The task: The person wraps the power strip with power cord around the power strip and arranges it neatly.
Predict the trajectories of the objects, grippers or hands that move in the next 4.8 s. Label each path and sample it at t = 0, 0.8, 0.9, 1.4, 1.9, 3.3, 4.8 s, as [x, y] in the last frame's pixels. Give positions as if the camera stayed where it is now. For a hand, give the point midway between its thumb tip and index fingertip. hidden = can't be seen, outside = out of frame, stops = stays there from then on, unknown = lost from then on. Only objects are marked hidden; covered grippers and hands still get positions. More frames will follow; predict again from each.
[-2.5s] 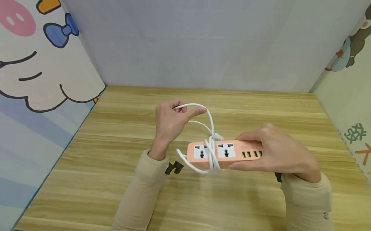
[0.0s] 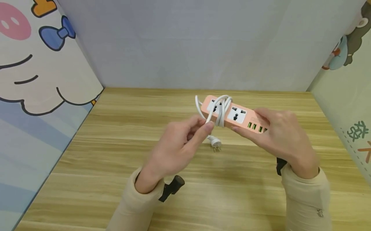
pink power strip with white cord: [237, 116] [237, 105] [237, 105] [247, 100] [251, 99] [254, 115] [240, 146]
left hand: [208, 130] [219, 140] [220, 140] [229, 143] [230, 144] [206, 132] [198, 126]
right hand: [239, 128] [237, 120] [237, 119] [243, 110] [245, 109] [251, 117] [234, 149]

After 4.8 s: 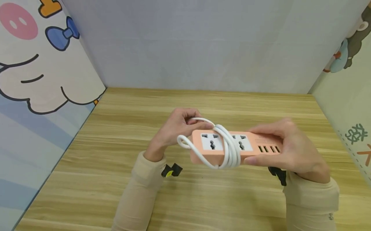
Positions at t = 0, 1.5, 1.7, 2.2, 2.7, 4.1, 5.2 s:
pink power strip with white cord: [241, 147] [226, 156] [226, 154] [227, 145] [229, 138] [245, 106] [253, 109]
left hand: [201, 127] [198, 131] [197, 130] [203, 129] [208, 131] [220, 135] [214, 139]
right hand: [236, 149] [230, 160] [230, 159] [228, 154] [229, 146] [241, 113] [252, 112]

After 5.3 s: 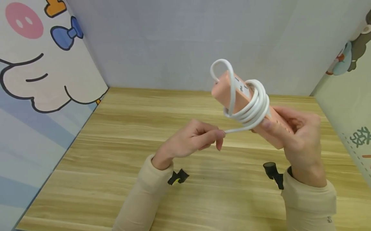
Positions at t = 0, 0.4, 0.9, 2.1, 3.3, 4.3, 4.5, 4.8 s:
pink power strip with white cord: [258, 111] [259, 112] [256, 125] [231, 154] [228, 151] [230, 140] [231, 139] [233, 138]
left hand: [216, 140] [212, 141] [210, 135] [202, 133] [197, 132] [205, 141] [205, 145] [209, 149]

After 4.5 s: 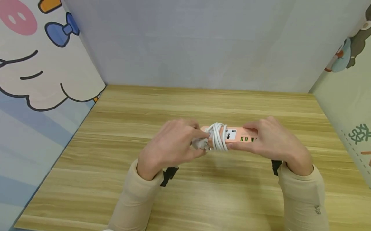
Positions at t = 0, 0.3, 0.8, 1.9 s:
pink power strip with white cord: [230, 137] [232, 136] [231, 134] [217, 147]
left hand: [204, 143] [208, 147] [209, 144] [188, 120]
right hand: [230, 143] [232, 142] [231, 140] [214, 146]

